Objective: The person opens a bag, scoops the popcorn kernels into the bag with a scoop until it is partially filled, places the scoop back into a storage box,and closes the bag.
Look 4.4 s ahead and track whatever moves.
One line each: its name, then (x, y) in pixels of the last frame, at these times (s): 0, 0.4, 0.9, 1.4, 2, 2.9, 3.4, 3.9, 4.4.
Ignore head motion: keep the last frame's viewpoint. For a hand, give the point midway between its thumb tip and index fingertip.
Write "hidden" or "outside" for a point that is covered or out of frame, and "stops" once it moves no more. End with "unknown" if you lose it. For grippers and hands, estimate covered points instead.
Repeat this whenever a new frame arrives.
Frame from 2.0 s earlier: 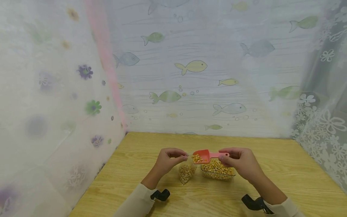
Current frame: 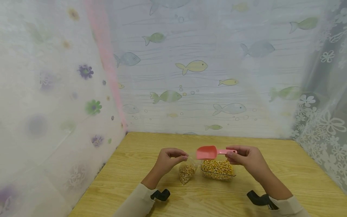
pink plastic scoop: (209, 153) (213, 154) (215, 158) (217, 159) (225, 159) (224, 161) (221, 161) (219, 161) (217, 160)
right hand: (225, 150) (229, 152) (230, 154) (232, 156) (238, 156) (236, 156) (233, 156) (231, 156) (229, 156)

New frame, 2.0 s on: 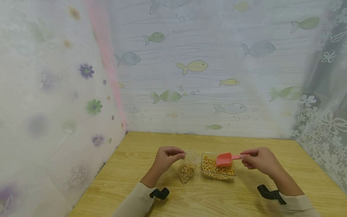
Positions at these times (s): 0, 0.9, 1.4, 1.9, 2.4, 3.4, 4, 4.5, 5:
pink plastic scoop: (226, 159) (225, 160) (222, 160) (220, 160) (217, 160) (217, 161) (217, 160) (217, 157) (212, 156)
right hand: (238, 156) (236, 156) (234, 156) (232, 156) (230, 156) (230, 157) (230, 157) (231, 156) (228, 154)

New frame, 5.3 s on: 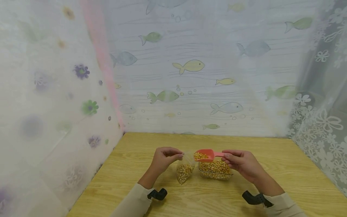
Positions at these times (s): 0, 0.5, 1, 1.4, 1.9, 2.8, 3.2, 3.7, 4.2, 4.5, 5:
pink plastic scoop: (207, 156) (200, 158) (200, 158) (200, 158) (199, 160) (198, 157) (195, 155) (195, 152) (195, 151) (200, 147) (218, 156)
left hand: (180, 155) (181, 156) (182, 157) (183, 157) (187, 158) (188, 158) (186, 156) (183, 155) (181, 153) (179, 152) (178, 151)
right hand: (222, 154) (215, 155) (215, 154) (215, 154) (213, 155) (207, 149) (202, 145) (200, 140) (202, 138) (213, 137) (232, 147)

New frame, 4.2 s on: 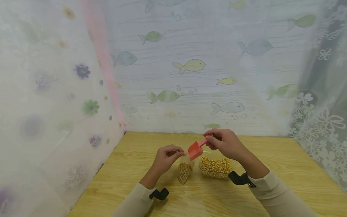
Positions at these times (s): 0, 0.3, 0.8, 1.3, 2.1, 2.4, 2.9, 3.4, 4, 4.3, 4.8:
pink plastic scoop: (196, 150) (201, 147) (220, 156) (220, 160) (220, 159) (218, 160) (214, 161) (212, 161) (214, 160) (215, 158) (211, 152)
left hand: (182, 153) (180, 151) (179, 151) (174, 147) (175, 148) (176, 149) (177, 149) stops
right hand: (203, 138) (214, 136) (234, 146) (234, 150) (232, 152) (230, 153) (228, 155) (226, 156) (228, 155) (228, 155) (226, 150)

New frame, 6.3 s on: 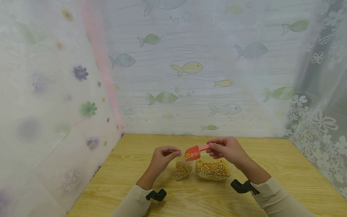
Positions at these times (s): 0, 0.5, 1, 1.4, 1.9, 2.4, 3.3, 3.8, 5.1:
pink plastic scoop: (194, 153) (193, 153) (193, 151) (195, 148) (210, 153) (216, 165) stops
right hand: (207, 144) (201, 143) (200, 140) (205, 138) (225, 147) (229, 156) (217, 152) (187, 155) (186, 155)

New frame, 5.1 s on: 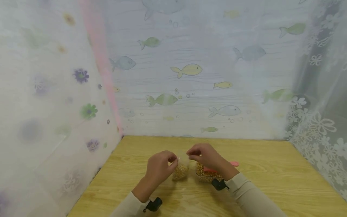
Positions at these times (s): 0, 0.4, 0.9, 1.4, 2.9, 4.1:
clear plastic bag of popcorn kernels: (181, 169) (179, 164) (184, 176) (184, 178) stops
left hand: (176, 160) (170, 155) (171, 162) (174, 163) (175, 167) (176, 166)
right hand: (186, 157) (188, 154) (190, 163) (178, 166) stops

